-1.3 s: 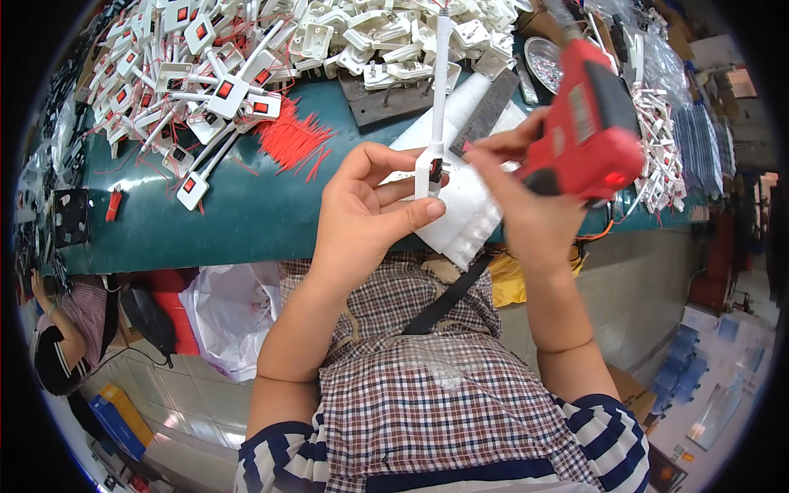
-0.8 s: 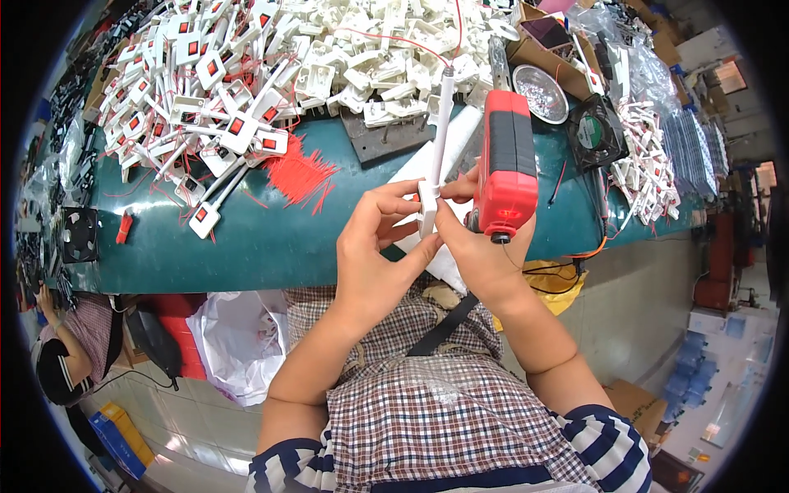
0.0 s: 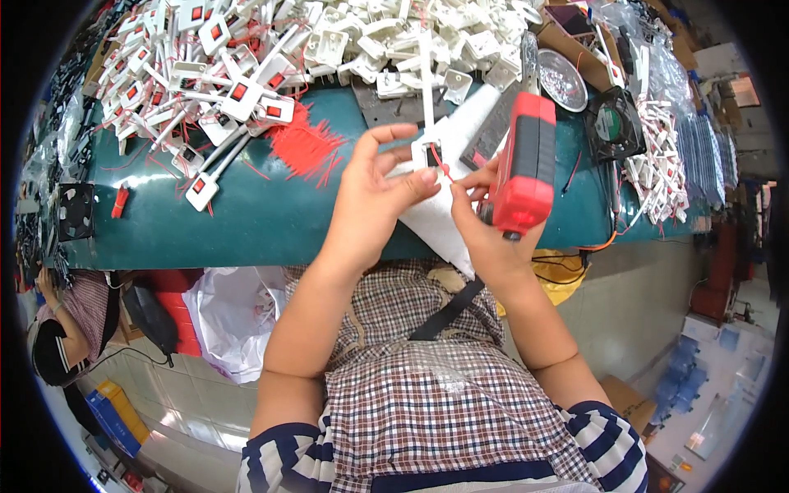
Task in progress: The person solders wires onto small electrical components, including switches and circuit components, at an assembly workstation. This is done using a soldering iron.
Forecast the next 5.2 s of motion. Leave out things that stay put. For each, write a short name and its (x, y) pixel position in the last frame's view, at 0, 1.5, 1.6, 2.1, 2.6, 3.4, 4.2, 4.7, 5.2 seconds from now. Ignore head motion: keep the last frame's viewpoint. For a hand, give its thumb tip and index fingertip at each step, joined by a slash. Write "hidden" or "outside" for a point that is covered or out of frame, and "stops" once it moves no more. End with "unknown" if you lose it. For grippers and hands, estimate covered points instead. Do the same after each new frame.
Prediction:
red soldering gun: (524, 160) (579, 158) (569, 153) (599, 197) (582, 247) (579, 246) (580, 250) (603, 239) (604, 240)
left hand: (432, 172)/(411, 131) (428, 154)/(421, 153) (424, 151)/(415, 149) (427, 159)/(423, 151) (425, 164)/(425, 157) unknown
right hand: (450, 195)/(494, 161) (508, 181)/(527, 152) (503, 176)/(520, 150) (564, 236)/(558, 195) (541, 279)/(547, 265) (535, 275)/(541, 267) (535, 278)/(544, 275) (555, 265)/(560, 265) (558, 265)/(562, 264)

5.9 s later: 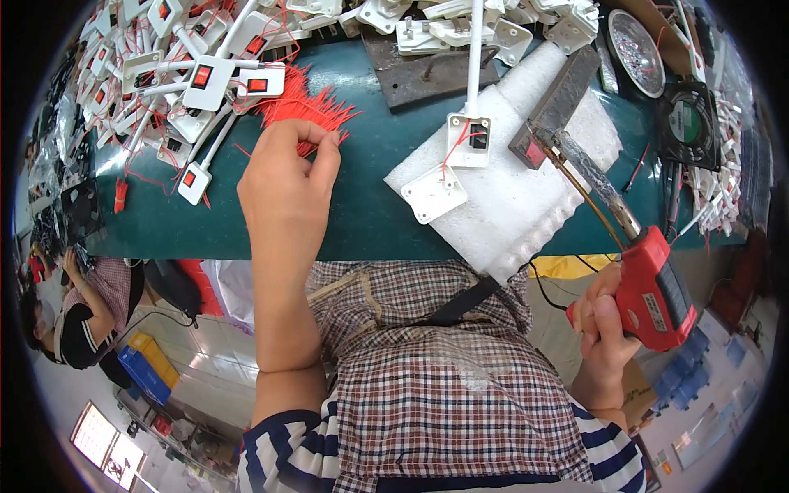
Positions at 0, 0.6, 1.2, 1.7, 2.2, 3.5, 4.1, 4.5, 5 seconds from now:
red soldering gun: (650, 283) (629, 285) (621, 277) (628, 280) (633, 283) (705, 296) (674, 207) (609, 204) (600, 223)
white switch housing with stem: (469, 139) (471, 138) (473, 139) (474, 140) hidden (593, 107) (479, 176) (431, 198) (384, 181)
short red wire: hidden (470, 135) (470, 139) (470, 141) hidden (605, 143) (512, 184) (476, 220) (401, 196)
left hand: (335, 144)/(320, 145) (454, 148)/(452, 140) stops
right hand: (595, 296)/(600, 288) (572, 308)/(583, 279) (565, 300)/(576, 270) (570, 301)/(586, 258) (572, 301)/(588, 264) (658, 288)/(661, 275) (543, 204)/(596, 161) (491, 227)/(529, 182) (497, 237)/(523, 204)

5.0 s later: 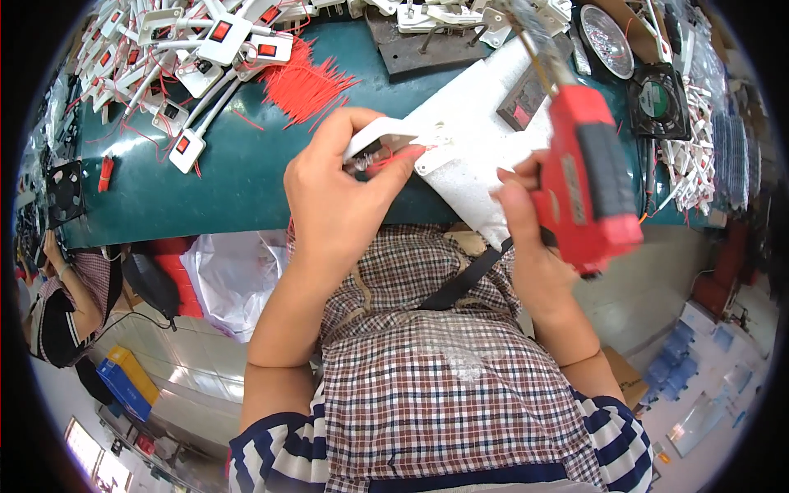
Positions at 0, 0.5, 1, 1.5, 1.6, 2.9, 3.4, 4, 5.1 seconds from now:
red soldering gun: (587, 173) (588, 285) (572, 282) (575, 285) (575, 285) (575, 285) (638, 256) (603, 112) (536, 124)
white switch housing with stem: (380, 145) (405, 132) (416, 132) (422, 129) (422, 129) (421, 126) (419, 123) (415, 131) (402, 133)
short red wire: (397, 158) (439, 137) (452, 136) (458, 131) (459, 131) (456, 126) (455, 122) (446, 136) (434, 149)
left hand: (413, 154)/(387, 134) (420, 139)/(396, 122) (424, 140)/(403, 123) (434, 139)/(409, 118) (436, 139)/(409, 118) (435, 140)/(409, 118) (432, 141)/(405, 119) (426, 146)/(404, 120) (411, 144)/(416, 128)
right hand: (491, 193)/(513, 162) (525, 301)/(536, 277) (512, 300)/(520, 279) (511, 304)/(522, 287) (511, 304)/(521, 286) (510, 303)/(524, 287) (549, 258)/(567, 240) (479, 146)/(509, 103) (465, 149)/(492, 110)

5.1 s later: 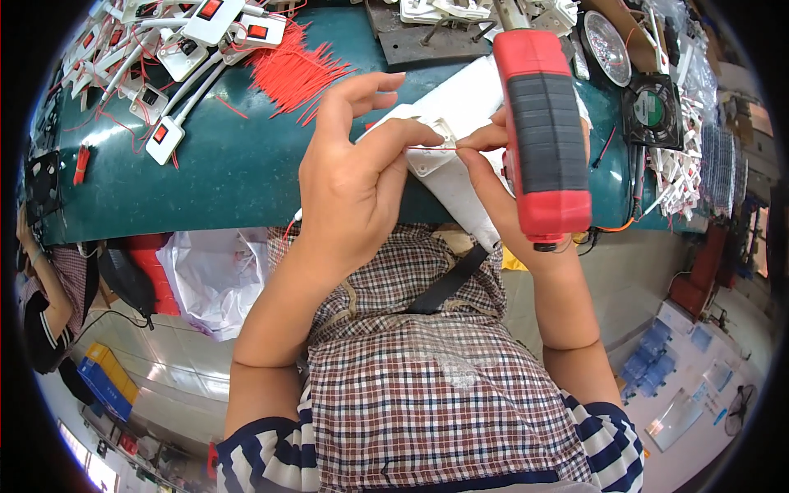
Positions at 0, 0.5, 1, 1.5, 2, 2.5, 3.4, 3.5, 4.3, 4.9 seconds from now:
red soldering gun: (542, 129) (506, 145) (641, 236) (608, 279) (606, 263) (608, 258) (630, 268) (635, 267) (687, 222) (697, 240)
white switch housing with stem: (401, 129) (417, 141) (417, 144) (418, 141) (420, 140) (424, 144) (424, 144) (424, 143) (251, 197) hidden
white plastic cover plate: (429, 148) (437, 148) (436, 147) (435, 141) (437, 141) (442, 143) (442, 143) (442, 142) (286, 179) hidden
short red wire: (434, 149) (428, 141) (422, 139) (423, 136) (426, 136) hidden hidden hidden (264, 180) hidden
left hand: (409, 142)/(416, 125) (424, 163)/(409, 158) (420, 167)/(413, 160) (423, 156)/(416, 156) (429, 162)/(421, 159) (435, 167)/(428, 160) (434, 166)/(425, 160) (434, 166)/(424, 159) (294, 219)/(257, 134) (447, 3)/outside
right hand: (465, 150)/(499, 112) (480, 168)/(507, 131) (569, 245)/(590, 209) (558, 294)/(567, 273) (561, 281)/(568, 263) (569, 275)/(578, 255) (576, 282)/(587, 267) (577, 283)/(588, 269) (639, 216)/(633, 220) (652, 230)/(645, 232)

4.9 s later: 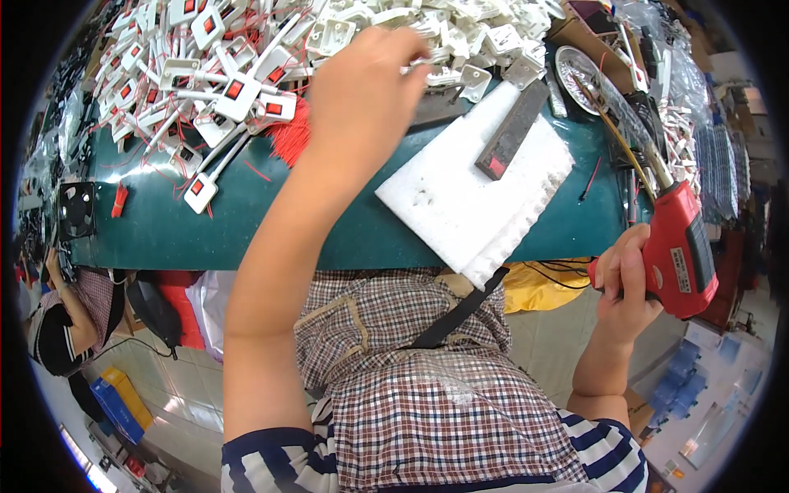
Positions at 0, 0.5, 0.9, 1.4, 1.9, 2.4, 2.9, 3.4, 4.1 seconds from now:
red soldering gun: (678, 244) (674, 246) (663, 242) (657, 239) (644, 244) (625, 200) (539, 167) (561, 156) (618, 210)
white plastic cover plate: (417, 68) (437, 162) (417, 201) stops
white switch housing with stem: (237, 95) (237, 95) (237, 95) (237, 95) (237, 92) (408, 142) (437, 154) (439, 155) (441, 160)
left hand: (421, 72)/(416, 58) (388, 177)/(405, 167) (380, 218)/(396, 207) (335, 184)/(325, 162) (257, 97)/(221, 76) (404, 132)/(400, 119) (434, 152)/(420, 137) (434, 159)/(429, 149) (434, 156)/(429, 151)
right hand: (629, 246)/(624, 249) (635, 250)/(632, 239) (617, 250)/(616, 236) (615, 243)/(612, 244) (601, 253)/(598, 247) (556, 215)/(572, 192) (475, 199)/(520, 160) (477, 178)/(533, 144) (553, 228)/(569, 194)

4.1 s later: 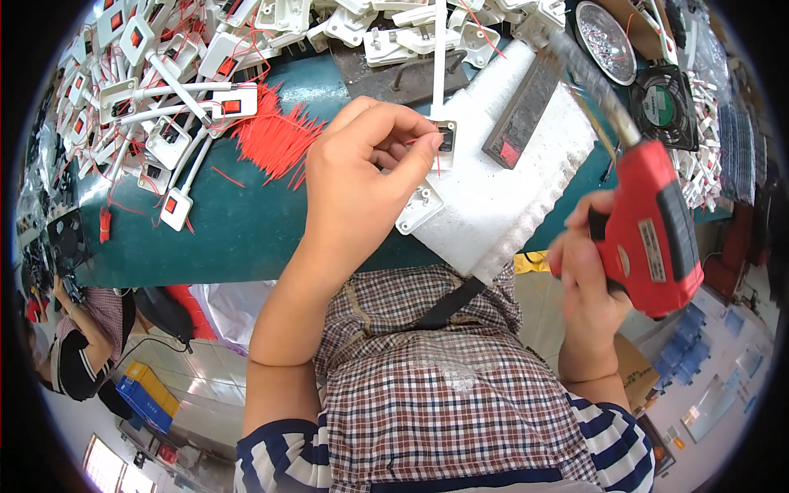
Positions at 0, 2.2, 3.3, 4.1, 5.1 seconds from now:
red soldering gun: (648, 222) (630, 268) (636, 269) (608, 267) (606, 267)
left hand: (431, 139)/(425, 132) (430, 154)/(429, 141) (302, 159)/(288, 160) (417, 156)/(414, 146) (417, 155)/(417, 144)
right hand: (573, 235)/(594, 189) (570, 293)/(578, 275) (580, 290)/(584, 279) (551, 297)/(557, 280) (549, 296)/(559, 267)

